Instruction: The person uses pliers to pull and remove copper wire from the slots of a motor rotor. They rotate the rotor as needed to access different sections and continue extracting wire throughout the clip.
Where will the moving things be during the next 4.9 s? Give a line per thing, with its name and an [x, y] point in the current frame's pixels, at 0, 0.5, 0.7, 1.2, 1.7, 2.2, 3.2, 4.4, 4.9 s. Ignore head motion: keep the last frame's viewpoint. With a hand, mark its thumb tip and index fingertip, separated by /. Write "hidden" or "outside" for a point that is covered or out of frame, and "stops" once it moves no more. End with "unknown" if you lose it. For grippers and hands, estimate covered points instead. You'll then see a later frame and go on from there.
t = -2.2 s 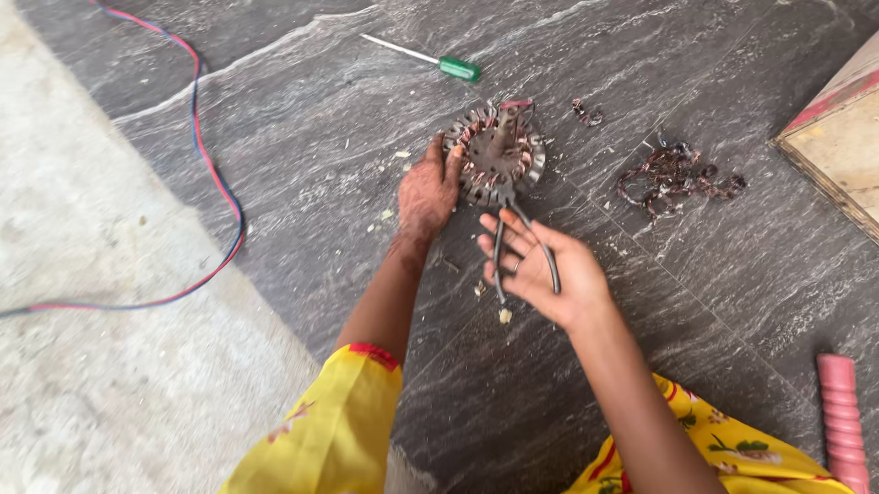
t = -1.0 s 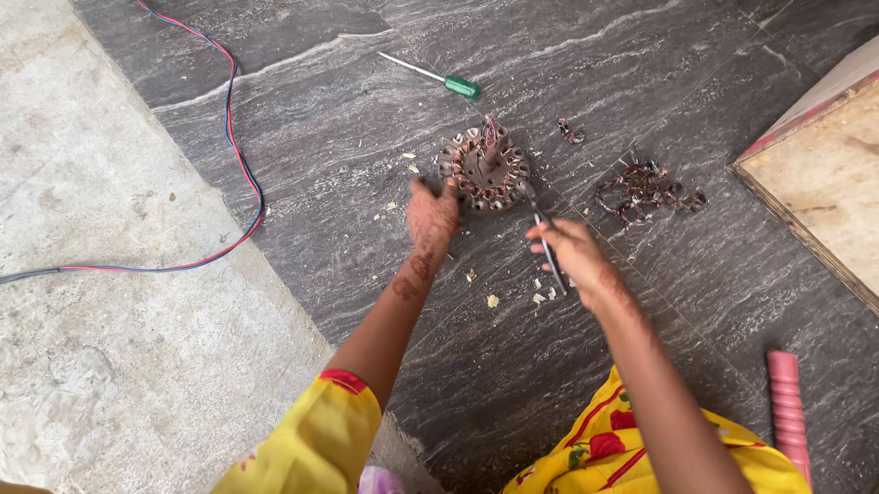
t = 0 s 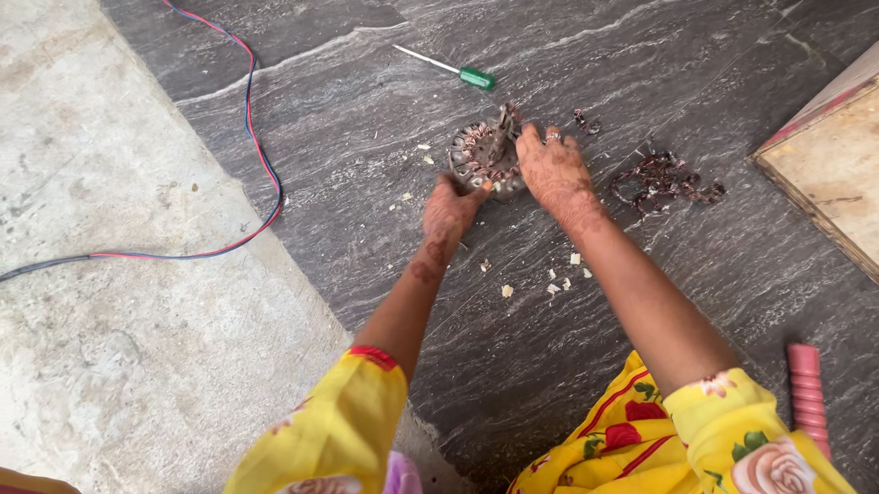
round metal motor rotor with copper windings: [488, 155] [497, 155] [498, 155] [499, 157] [499, 157] [500, 155] [485, 140] [479, 137] [474, 138]
metal cutting pliers: [538, 162] [542, 159] [543, 171] [539, 211] [544, 214] [511, 225] [506, 222] [499, 215] [495, 219]
left hand: [490, 188]/[458, 185] [504, 189]/[467, 190] [485, 174]/[456, 174] [482, 174]/[473, 185] [487, 175]/[472, 182] [489, 177]/[474, 188] [479, 170]/[459, 179] stops
right hand: [533, 159]/[532, 136] [539, 173]/[547, 147] [531, 175]/[544, 173] [527, 205]/[517, 203] [538, 200]/[530, 194] [515, 228]/[511, 220] [494, 201]/[488, 197] [476, 195]/[470, 199] [471, 195]/[468, 199]

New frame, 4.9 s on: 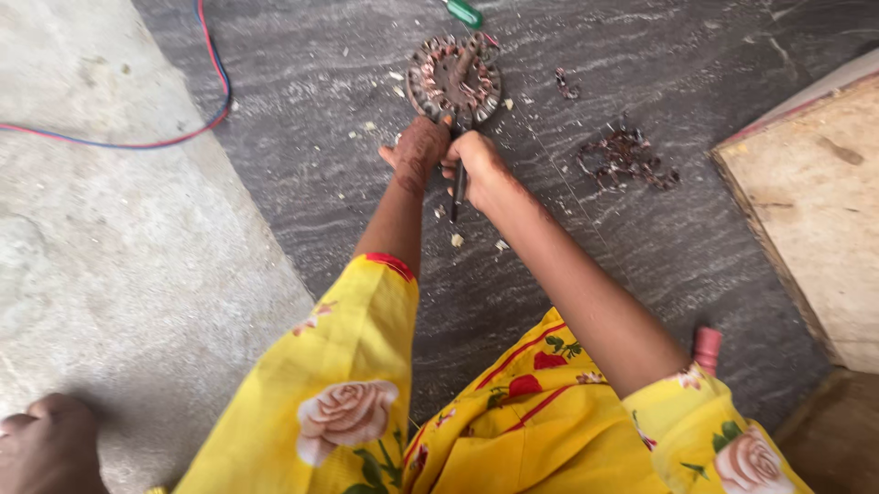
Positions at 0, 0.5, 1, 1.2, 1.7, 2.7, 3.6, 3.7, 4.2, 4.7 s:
round metal motor rotor with copper windings: [453, 82] [449, 72] [447, 81] [453, 89] [465, 78] [464, 86] [467, 92] [466, 92] [473, 95] [477, 93]
metal cutting pliers: [459, 169] [479, 151] [488, 166] [488, 157] [488, 147] [488, 164] [497, 158] [501, 155] [506, 159] [493, 167]
left hand: [450, 118]/[431, 128] [452, 112]/[430, 123] [450, 110]/[424, 120] [451, 126]/[432, 130] [464, 115]/[451, 123] [486, 88]/[473, 59] [456, 126]/[436, 134] [457, 127]/[434, 135] [458, 132]/[436, 130] [463, 86]/[440, 72]
right hand: [439, 140]/[435, 143] [478, 117]/[457, 117] [486, 136]/[462, 133] [477, 125]/[459, 127] [485, 123]/[468, 129] [478, 166]/[464, 142] [493, 147]/[470, 147] [502, 131]/[474, 142] [515, 131]/[492, 146] [502, 141]/[486, 150]

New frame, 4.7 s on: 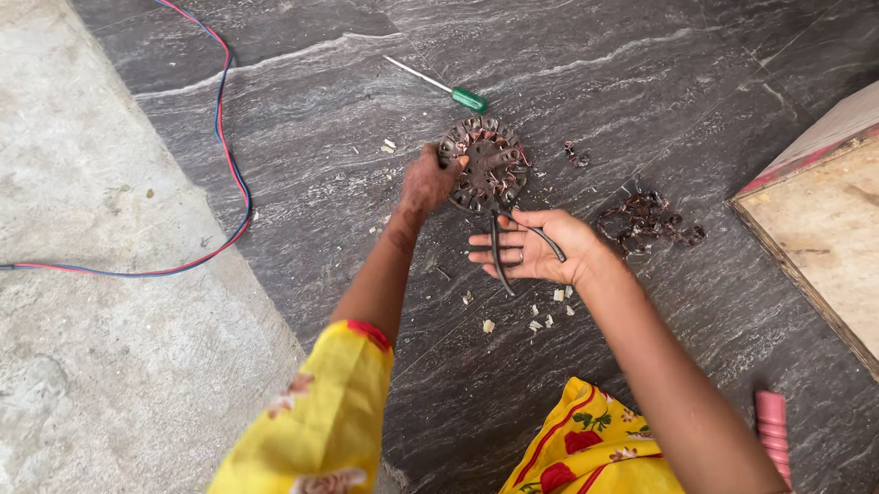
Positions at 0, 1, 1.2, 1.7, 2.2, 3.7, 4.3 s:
round metal motor rotor with copper windings: [483, 163] [476, 167] [473, 169] [473, 172] [467, 178] [475, 185] [478, 186]
metal cutting pliers: [511, 237] [517, 246] [516, 243] [518, 242] [507, 253] [510, 257] [506, 264]
left hand: [469, 159]/[446, 146] [465, 197]/[450, 183] [463, 196]/[450, 181] [461, 199]/[454, 175] [453, 198]/[449, 183] stops
right hand: [517, 211]/[502, 222] [517, 219]/[498, 227] [516, 215]/[505, 224] [511, 211]/[509, 230] [513, 226]/[510, 244] [525, 247]/[496, 234] [511, 242]/[507, 252]

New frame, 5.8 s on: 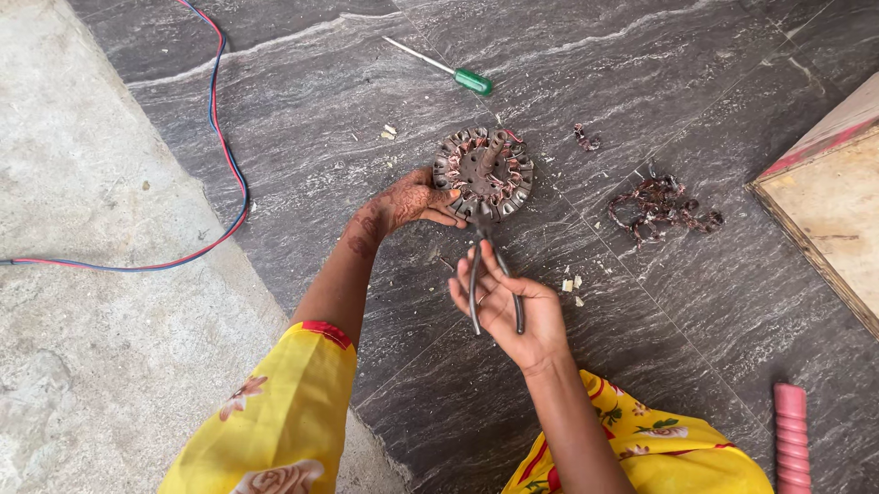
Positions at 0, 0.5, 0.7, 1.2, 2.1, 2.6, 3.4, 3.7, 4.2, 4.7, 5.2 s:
metal cutting pliers: [489, 265] [476, 256] [477, 254] [489, 258] [483, 258] [485, 254] [485, 253] [485, 251] [488, 261] [509, 270] [516, 260]
left hand: [460, 186]/[456, 178] [459, 189]/[456, 177] [459, 189]/[454, 180] [463, 195]/[461, 192] [462, 193]/[454, 193] [464, 188]/[451, 190] [459, 192]/[451, 193] [461, 194]/[453, 192] [465, 193]/[455, 197] [461, 189]/[456, 185] [461, 196]/[458, 189]
right hand: [500, 272]/[480, 238] [502, 276]/[466, 237] [509, 252]/[471, 230] [520, 234]/[494, 249] [505, 232]/[484, 240] [499, 221]/[489, 243] [507, 243]/[473, 225] [512, 239]/[485, 225] [498, 232]/[479, 240] [515, 270]/[489, 255] [521, 253]/[492, 242]

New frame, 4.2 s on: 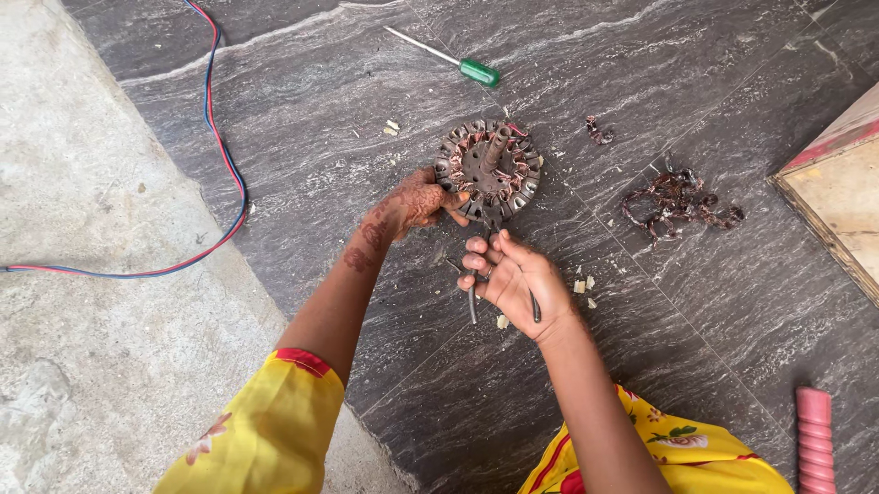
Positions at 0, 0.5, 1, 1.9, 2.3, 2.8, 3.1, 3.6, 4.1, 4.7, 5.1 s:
metal cutting pliers: [496, 261] [517, 269] [524, 259] [525, 255] [523, 252] [525, 248] [524, 249] [519, 257] [511, 262] [503, 262] [508, 256]
left hand: [471, 189]/[460, 192] [467, 184]/[462, 180] [467, 192]/[463, 184] [468, 197]/[459, 195] [468, 197]/[459, 193] [467, 195]/[460, 190] [469, 196]/[463, 193] [462, 196]/[456, 192] stops
right hand: [505, 230]/[486, 239] [524, 270]/[496, 254] [530, 253]/[500, 241] [530, 262]/[504, 249] [526, 263]/[502, 248] [529, 262]/[505, 249] [528, 263]/[504, 249] [513, 267]/[506, 260] [507, 269]/[501, 264] [497, 281]/[491, 268] [518, 278]/[495, 242]

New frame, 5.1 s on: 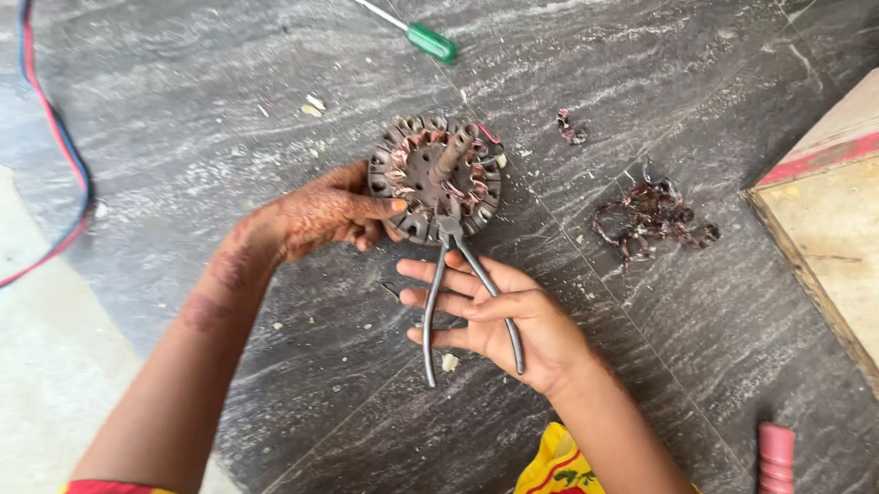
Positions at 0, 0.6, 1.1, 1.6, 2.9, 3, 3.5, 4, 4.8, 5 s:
round metal motor rotor with copper windings: [435, 178] [437, 177] [438, 175] [441, 168] [454, 170] [455, 170] [453, 168] [457, 173] [437, 169] [435, 172]
metal cutting pliers: [459, 277] [466, 280] [459, 284] [452, 278] [515, 246] [514, 246] [475, 267] [483, 269] [490, 231] [488, 231]
left hand: [403, 204]/[404, 192] [407, 201]/[402, 190] [412, 203]/[406, 190] [398, 147]/[398, 161] [422, 175]/[421, 162] [422, 179]/[420, 158] [441, 230]/[399, 163] [446, 228]/[418, 158] [397, 143]/[385, 162] [377, 125]/[384, 162]
right hand: [470, 305]/[444, 259] [491, 297]/[449, 257] [492, 291]/[449, 270] [471, 282]/[447, 254] [478, 204]/[503, 240] [484, 209]/[508, 239] [441, 286]/[469, 269] [459, 290]/[481, 277] [506, 263]/[506, 247] [506, 260]/[512, 250]

